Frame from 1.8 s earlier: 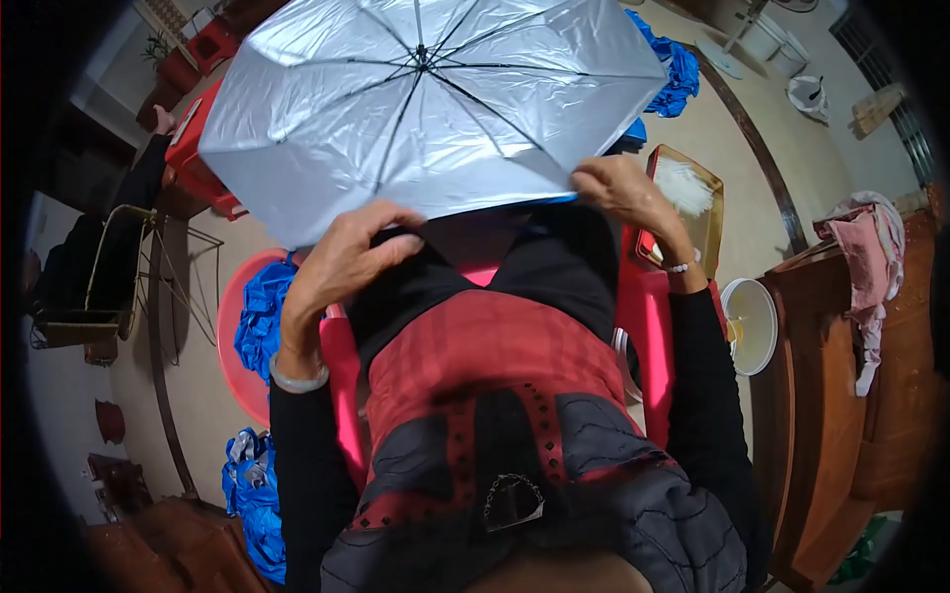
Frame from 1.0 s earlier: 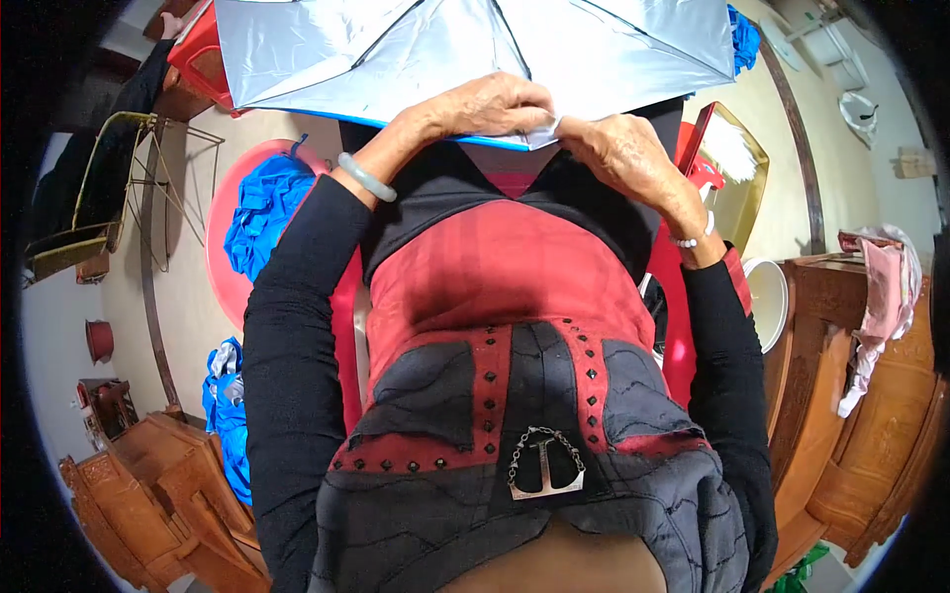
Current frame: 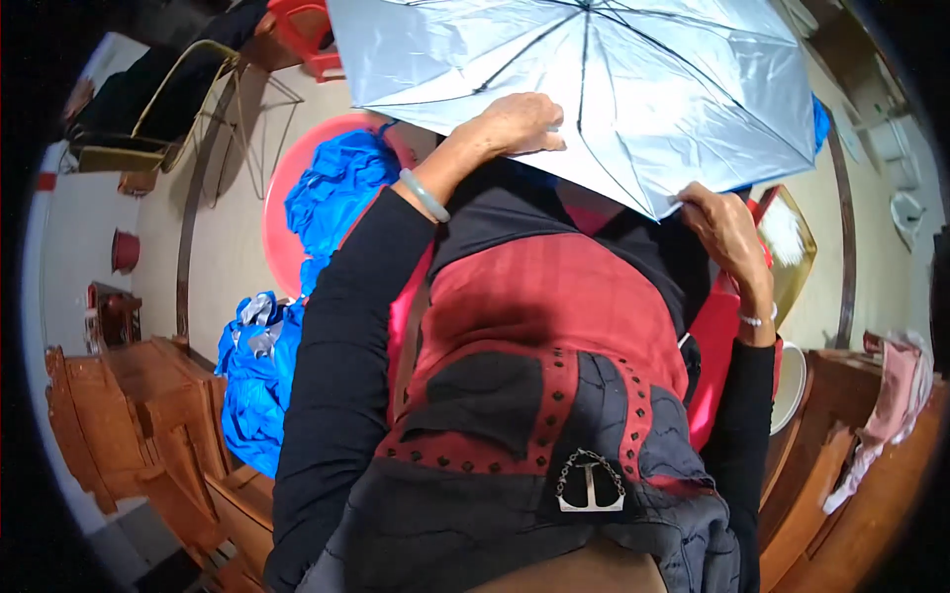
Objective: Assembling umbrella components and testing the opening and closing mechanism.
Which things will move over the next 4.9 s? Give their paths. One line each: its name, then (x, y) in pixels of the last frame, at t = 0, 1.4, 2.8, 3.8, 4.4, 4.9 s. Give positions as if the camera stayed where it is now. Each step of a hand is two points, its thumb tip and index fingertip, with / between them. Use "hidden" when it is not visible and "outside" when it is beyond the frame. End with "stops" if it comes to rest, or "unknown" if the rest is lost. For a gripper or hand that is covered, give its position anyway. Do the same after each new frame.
open silver and blue umbrella: (582, 52) (600, 12) (606, 14) (612, 16) stops
red tagging gun: (762, 253) (762, 253) (762, 253) (736, 248) (738, 244) (804, 257)
left hand: (563, 143)/(554, 123) (503, 97)/(493, 92) (548, 118)/(543, 119) (547, 119)/(533, 114) (543, 117)/(529, 112) (552, 122)/(544, 122)
right hand: (691, 209)/(686, 199) (714, 195)/(710, 192) (771, 206)/(774, 193) (737, 256)/(745, 264) (729, 253)/(737, 257) (796, 255)/(795, 261)

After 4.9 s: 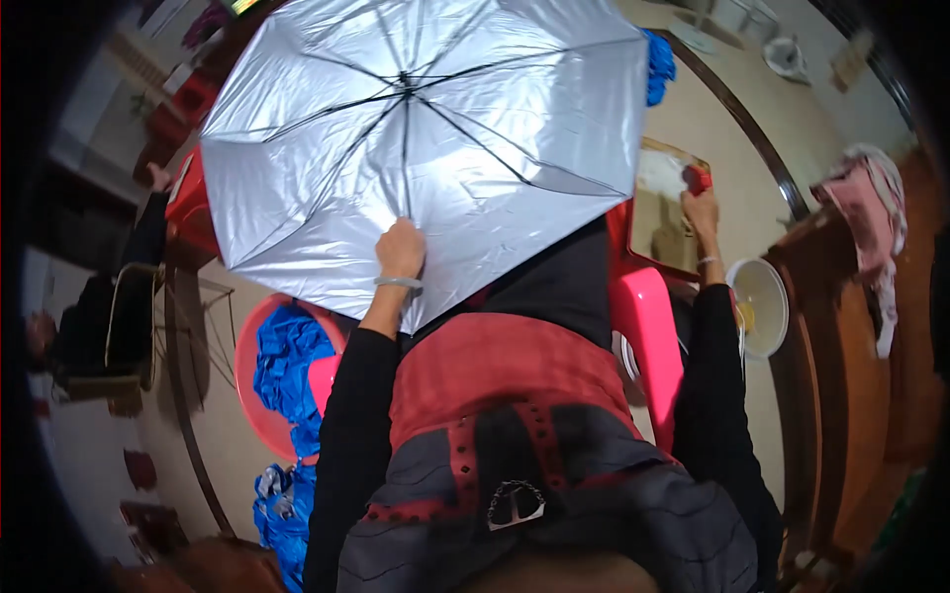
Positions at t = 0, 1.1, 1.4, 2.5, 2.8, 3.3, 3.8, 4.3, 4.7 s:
open silver and blue umbrella: (408, 104) (398, 100) (405, 107) (412, 146) (403, 148) (406, 151) (409, 153) (408, 144) (411, 128)
red tagging gun: (696, 179) (458, 191) (435, 211) (434, 233) (429, 238) (440, 233) (439, 232) (441, 230) (449, 216)
right hand: (684, 185)/(689, 190) (458, 195)/(455, 196) (442, 220)/(437, 216) (433, 239)/(430, 240) (432, 240)/(425, 240) (436, 231)/(429, 233) (433, 239)/(425, 240) (431, 243)/(433, 244) (442, 231)/(439, 236)

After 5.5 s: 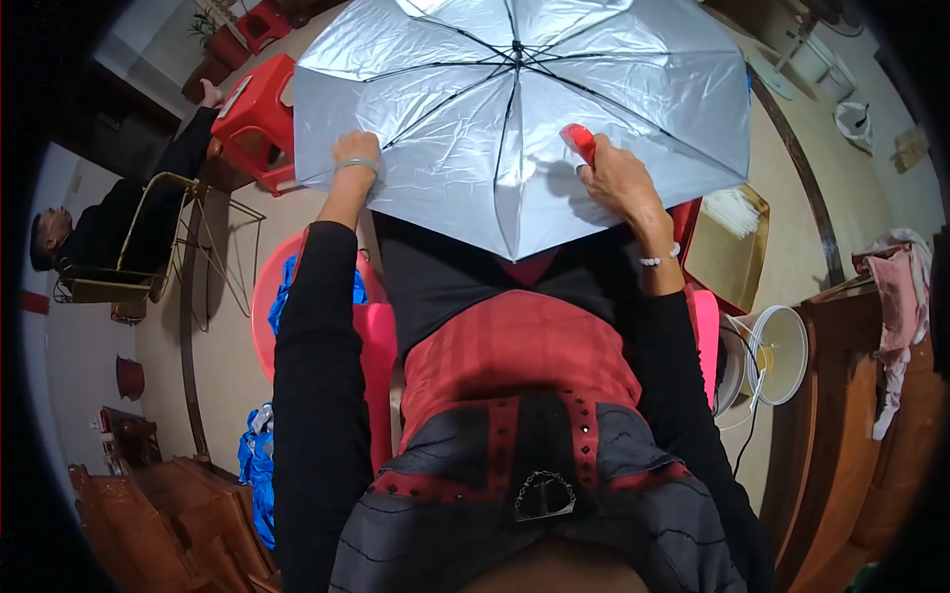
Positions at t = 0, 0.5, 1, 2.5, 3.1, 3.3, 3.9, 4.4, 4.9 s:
open silver and blue umbrella: (517, 82) (515, 76) (513, 80) (496, 92) (496, 61) stops
red tagging gun: (579, 142) (576, 158) (593, 158) (513, 195) (526, 199) stops
left hand: (371, 149)/(366, 145) (499, 179)/(483, 181) (495, 182)/(469, 184) (477, 194)/(484, 197) (489, 195)/(492, 197) stops
right hand: (588, 165)/(600, 154) (581, 177)/(592, 168) (583, 171)/(588, 175) (502, 206)/(497, 210) (516, 209)/(511, 211) stops

